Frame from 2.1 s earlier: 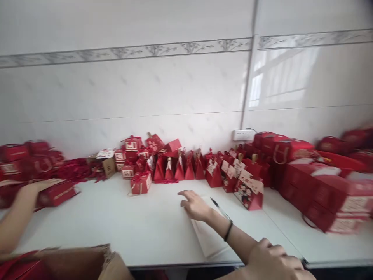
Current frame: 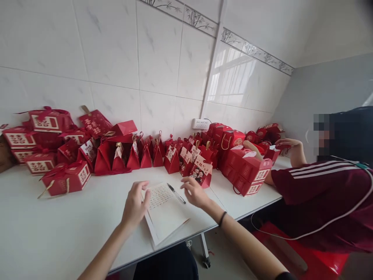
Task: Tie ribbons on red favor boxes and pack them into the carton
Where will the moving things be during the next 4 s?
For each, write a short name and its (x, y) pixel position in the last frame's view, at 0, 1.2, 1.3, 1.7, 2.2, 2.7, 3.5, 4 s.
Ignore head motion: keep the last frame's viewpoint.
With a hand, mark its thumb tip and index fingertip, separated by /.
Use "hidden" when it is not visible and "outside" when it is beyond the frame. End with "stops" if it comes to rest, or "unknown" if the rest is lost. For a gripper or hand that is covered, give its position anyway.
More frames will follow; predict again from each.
red favor box with ribbon bow and rope handle: (67, 178) (67, 178) (67, 178) (67, 178) (67, 178) (65, 181) (154, 163) (172, 165)
red triangular favor box with cartoon couple print: (201, 173) (177, 174) (175, 173) (171, 165) (173, 163) stops
left hand: (147, 190)/(149, 184) (141, 193)/(147, 195) (141, 194)/(147, 195) (142, 196)/(148, 195) (121, 192)/(114, 183) (76, 185)/(33, 194) (159, 177)/(138, 167) (163, 188)/(167, 183)
right hand: (185, 188)/(179, 189) (181, 173)/(184, 174) (179, 172)/(182, 173) (172, 165)/(176, 165) (180, 176)/(184, 172) (181, 178)/(181, 178) (160, 173)/(164, 164) (182, 160)/(175, 163)

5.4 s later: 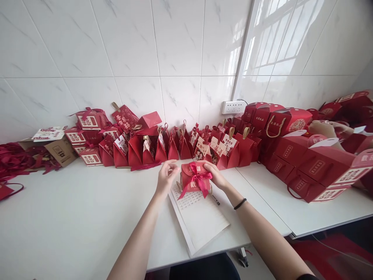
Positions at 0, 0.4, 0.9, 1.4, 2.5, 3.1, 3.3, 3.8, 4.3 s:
red favor box with ribbon bow and rope handle: (195, 177) (191, 178) (190, 178) (190, 177) (187, 173) (189, 172) stops
left hand: (179, 167)/(177, 163) (190, 175)/(185, 165) (185, 168)/(181, 173) (180, 173)/(178, 180) (178, 172)/(176, 172) (177, 171)/(178, 168) (177, 171)/(180, 167) (189, 172)/(190, 170) (189, 171)/(190, 171)
right hand: (203, 163)/(195, 164) (202, 165)/(200, 169) (198, 177)/(204, 177) (200, 169)/(206, 173) (186, 189)/(179, 187) (208, 171)/(208, 179) (202, 170)/(207, 182) (196, 181)/(205, 184) (199, 187)/(206, 189)

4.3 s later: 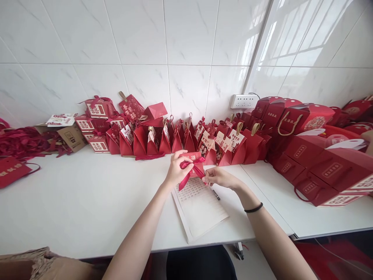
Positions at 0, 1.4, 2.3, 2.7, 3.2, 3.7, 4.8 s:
left hand: (191, 164)/(192, 164) (191, 165)/(192, 165) (190, 161)/(192, 162) (181, 160)/(179, 166) (178, 159)/(178, 166) (179, 159)/(180, 165) (182, 162)/(180, 170)
right hand: (200, 179)/(208, 183) (177, 185)/(181, 197) (195, 160)/(203, 164) (197, 160)/(203, 166) (199, 161)/(205, 166) (203, 161)/(207, 166) (196, 180)/(204, 149)

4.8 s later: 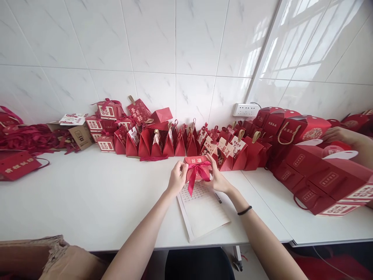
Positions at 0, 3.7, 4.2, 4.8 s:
black and clear pen: (217, 197) hidden hidden (217, 165)

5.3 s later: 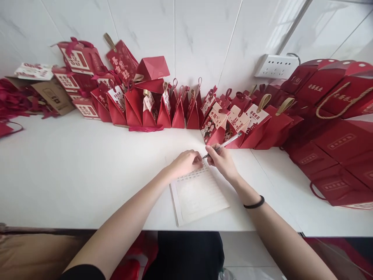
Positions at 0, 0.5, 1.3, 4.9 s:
black and clear pen: (223, 145) (228, 164) (230, 163) (212, 172)
right hand: (206, 145)/(211, 153) (205, 166)/(214, 172) (207, 167)/(216, 172) (219, 143)/(215, 155)

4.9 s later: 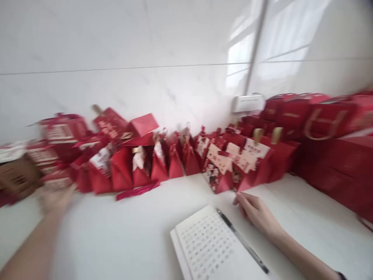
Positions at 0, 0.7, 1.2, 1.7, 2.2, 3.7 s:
red favor box with ribbon bow and rope handle: hidden hidden (154, 155) (208, 209) (209, 213) (209, 217)
right hand: (238, 193)/(237, 208) (240, 192)/(238, 206) (246, 193)/(237, 200) (234, 194)/(215, 188) (218, 214)/(213, 190) (231, 197)/(227, 215)

